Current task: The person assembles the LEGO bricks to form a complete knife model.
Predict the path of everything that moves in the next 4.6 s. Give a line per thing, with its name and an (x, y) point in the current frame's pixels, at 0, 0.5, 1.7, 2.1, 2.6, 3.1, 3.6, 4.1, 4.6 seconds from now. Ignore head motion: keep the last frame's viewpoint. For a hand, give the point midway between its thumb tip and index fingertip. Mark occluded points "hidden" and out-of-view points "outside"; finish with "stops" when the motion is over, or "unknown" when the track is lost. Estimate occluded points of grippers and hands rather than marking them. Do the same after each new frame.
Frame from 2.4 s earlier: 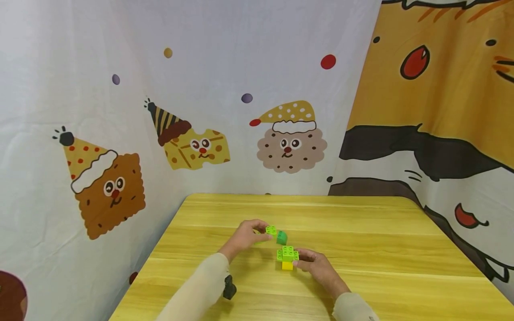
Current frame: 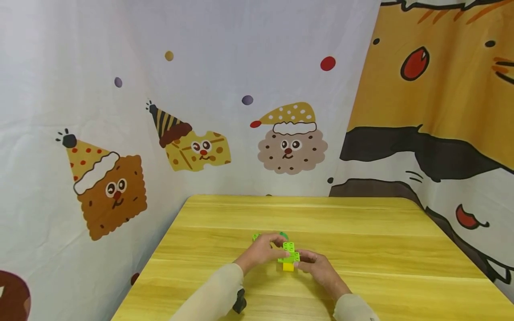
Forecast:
light green square LEGO brick: (255, 236) (255, 236) (255, 236) (255, 236) (255, 236) (255, 236) (259, 237) (257, 236) (263, 229)
left hand: (292, 250) (293, 250) (292, 251) (285, 241) (261, 229) (257, 235) (257, 240) (256, 239) (264, 232)

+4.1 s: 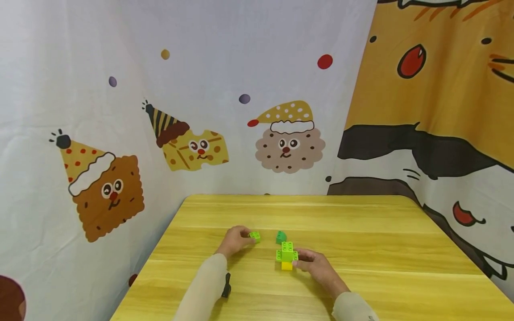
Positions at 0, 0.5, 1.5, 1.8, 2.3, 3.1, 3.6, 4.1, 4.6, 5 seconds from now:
light green square LEGO brick: (255, 235) (261, 229) (282, 234) (285, 239) (287, 242) stops
dark green rounded LEGO brick: (281, 237) (281, 237) (281, 237) (281, 237) (281, 237) (281, 237) (281, 237) (284, 236) (281, 221) (286, 235)
left hand: (255, 238) (262, 231) (282, 237) (286, 243) (290, 244) (275, 232) (279, 239) (287, 241) (285, 225) (290, 239)

